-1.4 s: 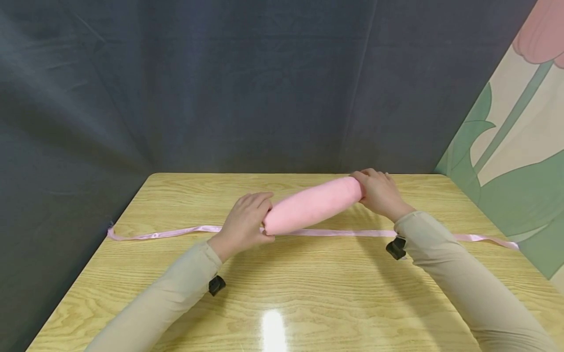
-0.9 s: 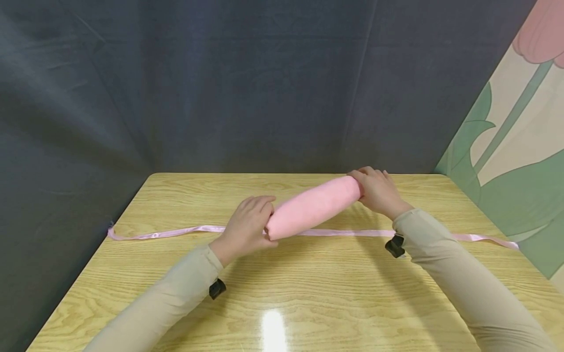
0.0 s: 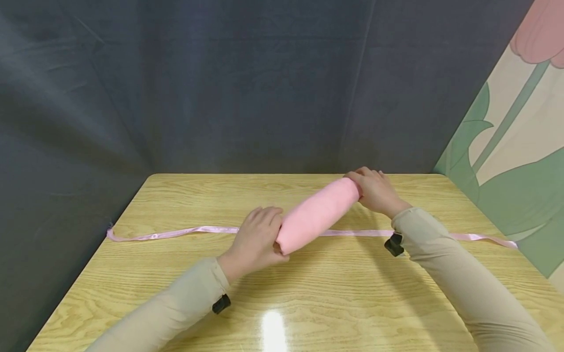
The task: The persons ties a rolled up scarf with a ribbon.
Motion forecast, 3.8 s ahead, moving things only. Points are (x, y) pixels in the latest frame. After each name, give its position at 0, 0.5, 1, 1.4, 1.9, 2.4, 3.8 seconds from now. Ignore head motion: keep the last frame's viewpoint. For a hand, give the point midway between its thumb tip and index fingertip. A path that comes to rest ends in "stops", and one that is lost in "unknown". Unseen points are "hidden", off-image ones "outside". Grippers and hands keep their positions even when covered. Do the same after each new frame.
rolled pink scarf: (316, 215) (318, 218) (319, 221) (318, 223) (317, 226) (317, 228) (316, 233)
left hand: (292, 239) (295, 243) (300, 248) (300, 250) (301, 253) (303, 257) (309, 269)
right hand: (357, 189) (356, 190) (354, 190) (351, 190) (346, 190) (343, 190) (332, 194)

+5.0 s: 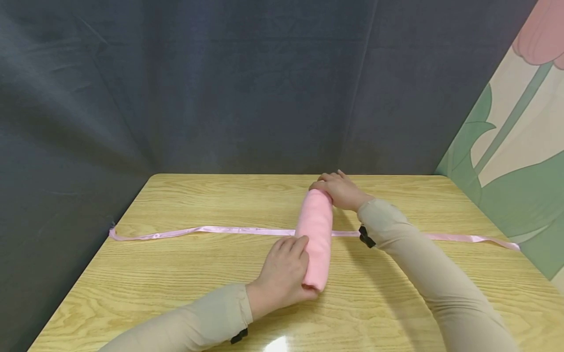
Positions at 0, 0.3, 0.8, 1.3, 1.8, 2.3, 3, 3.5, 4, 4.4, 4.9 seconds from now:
right hand: (326, 194) (323, 195) (320, 195) (317, 196) (315, 194) (315, 195) (312, 197) (311, 196) (312, 196) (316, 198) (319, 200)

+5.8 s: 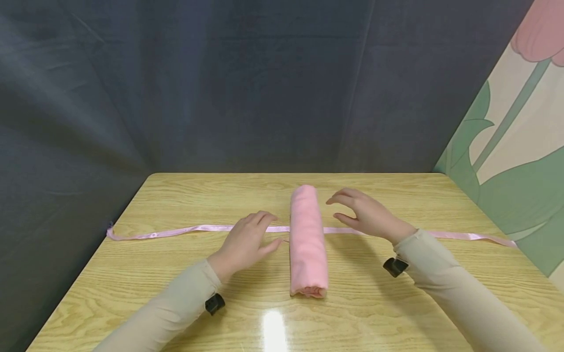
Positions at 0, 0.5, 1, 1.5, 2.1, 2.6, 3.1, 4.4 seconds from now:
left hand: (286, 229) (260, 217) (242, 215) (227, 217) (217, 220) (214, 223) (214, 226) (209, 234)
right hand: (338, 211) (354, 211) (367, 213) (387, 216) (401, 220) (411, 226) (413, 229) (417, 235)

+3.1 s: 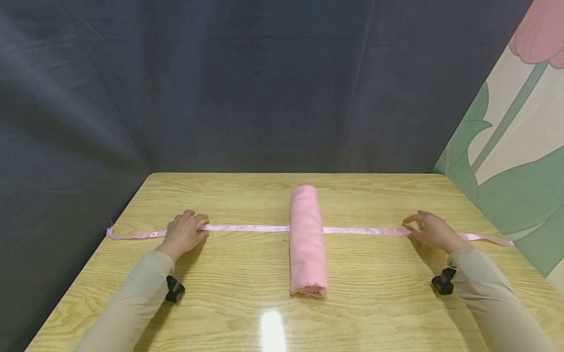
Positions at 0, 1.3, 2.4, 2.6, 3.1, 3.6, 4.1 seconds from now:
left hand: (214, 226) (210, 234) (207, 221) (207, 219) (208, 214) (209, 205) (210, 196)
right hand: (413, 229) (417, 235) (419, 214) (421, 210) (421, 202) (420, 192) (415, 184)

